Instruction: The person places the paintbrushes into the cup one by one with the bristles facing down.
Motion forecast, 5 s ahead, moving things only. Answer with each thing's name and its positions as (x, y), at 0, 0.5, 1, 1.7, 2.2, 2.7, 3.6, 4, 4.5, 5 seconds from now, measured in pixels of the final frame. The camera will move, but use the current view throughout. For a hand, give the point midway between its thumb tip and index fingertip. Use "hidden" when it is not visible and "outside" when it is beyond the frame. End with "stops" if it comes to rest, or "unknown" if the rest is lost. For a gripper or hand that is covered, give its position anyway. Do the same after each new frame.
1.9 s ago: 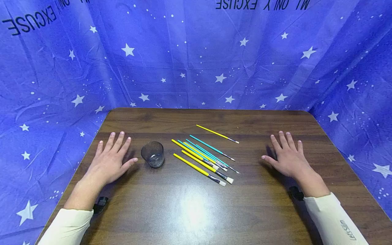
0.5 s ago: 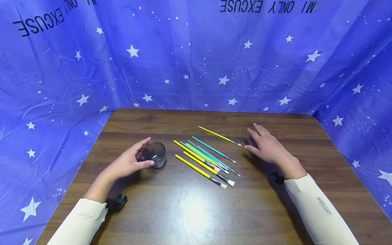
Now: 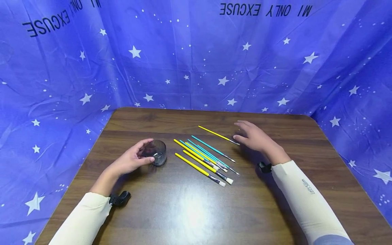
thin yellow paintbrush: (219, 135) (219, 135) (219, 135) (219, 135) (218, 136) (218, 136) (217, 135) (214, 131) (211, 128) (206, 128)
right hand: (234, 130) (222, 126) (212, 127) (205, 127) (204, 130) (204, 130) (204, 126) (202, 121) (200, 115) (199, 110)

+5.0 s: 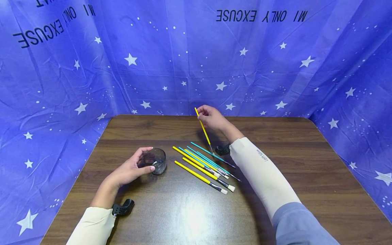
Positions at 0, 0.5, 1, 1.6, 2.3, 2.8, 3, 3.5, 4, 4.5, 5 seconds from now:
thin yellow paintbrush: (205, 133) (197, 131) (186, 125) (171, 124) (156, 145) stops
right hand: (197, 116) (194, 113) (188, 106) (173, 103) (155, 126) (159, 130) (164, 130) (181, 130) (190, 136) (191, 140) (192, 144)

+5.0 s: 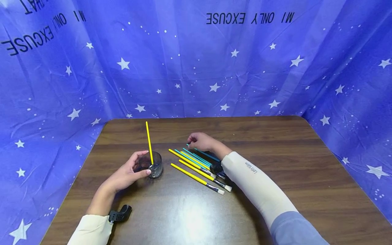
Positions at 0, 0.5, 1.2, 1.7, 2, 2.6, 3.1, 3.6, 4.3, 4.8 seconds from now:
long turquoise paintbrush: (208, 155) (209, 155) (209, 154) (205, 150) (202, 147) (192, 143) (185, 139) (177, 132) (162, 131) (154, 145)
right hand: (188, 146) (191, 147) (191, 145) (190, 135) (190, 131) (185, 121) (184, 114) (179, 107) (164, 109) (152, 124)

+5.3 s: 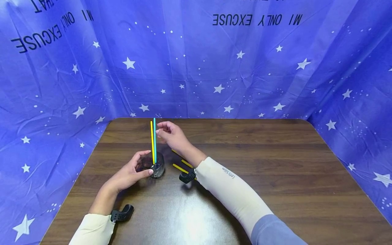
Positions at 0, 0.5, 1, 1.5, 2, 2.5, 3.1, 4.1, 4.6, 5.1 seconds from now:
fine-tipped turquoise paintbrush: (215, 168) (215, 168) (215, 168) (215, 168) (215, 168) (216, 168) (216, 167) (216, 163) (210, 157) (200, 152)
right hand: (156, 129) (171, 137) (185, 147) (196, 153) (199, 157) (200, 158) (200, 158) (200, 154) (195, 144) (189, 133)

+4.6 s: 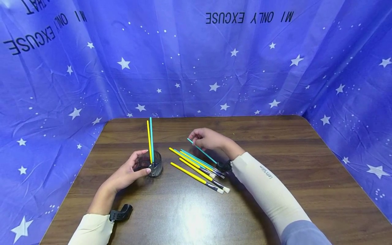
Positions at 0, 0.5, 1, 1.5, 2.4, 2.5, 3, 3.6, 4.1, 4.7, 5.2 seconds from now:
fine-tipped turquoise paintbrush: (207, 155) (196, 150) (184, 146) (173, 136) (156, 147) stops
right hand: (191, 142) (185, 132) (179, 122) (173, 113) (155, 127) (154, 129) (162, 134) (177, 143) (186, 150) (187, 154) (188, 154)

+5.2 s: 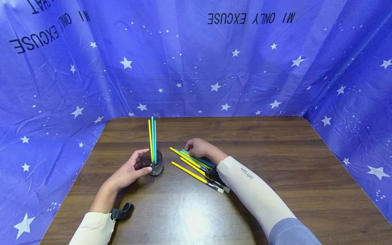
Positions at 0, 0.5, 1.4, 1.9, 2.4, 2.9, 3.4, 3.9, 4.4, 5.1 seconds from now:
slender turquoise paintbrush: (203, 161) (205, 161) (205, 161) (205, 160) (204, 160) (204, 159) (204, 155) (202, 152) (194, 147) (181, 142)
right hand: (189, 154) (189, 153) (188, 153) (189, 153) (189, 153) (189, 152) (189, 151) (186, 144) (180, 134) (174, 124)

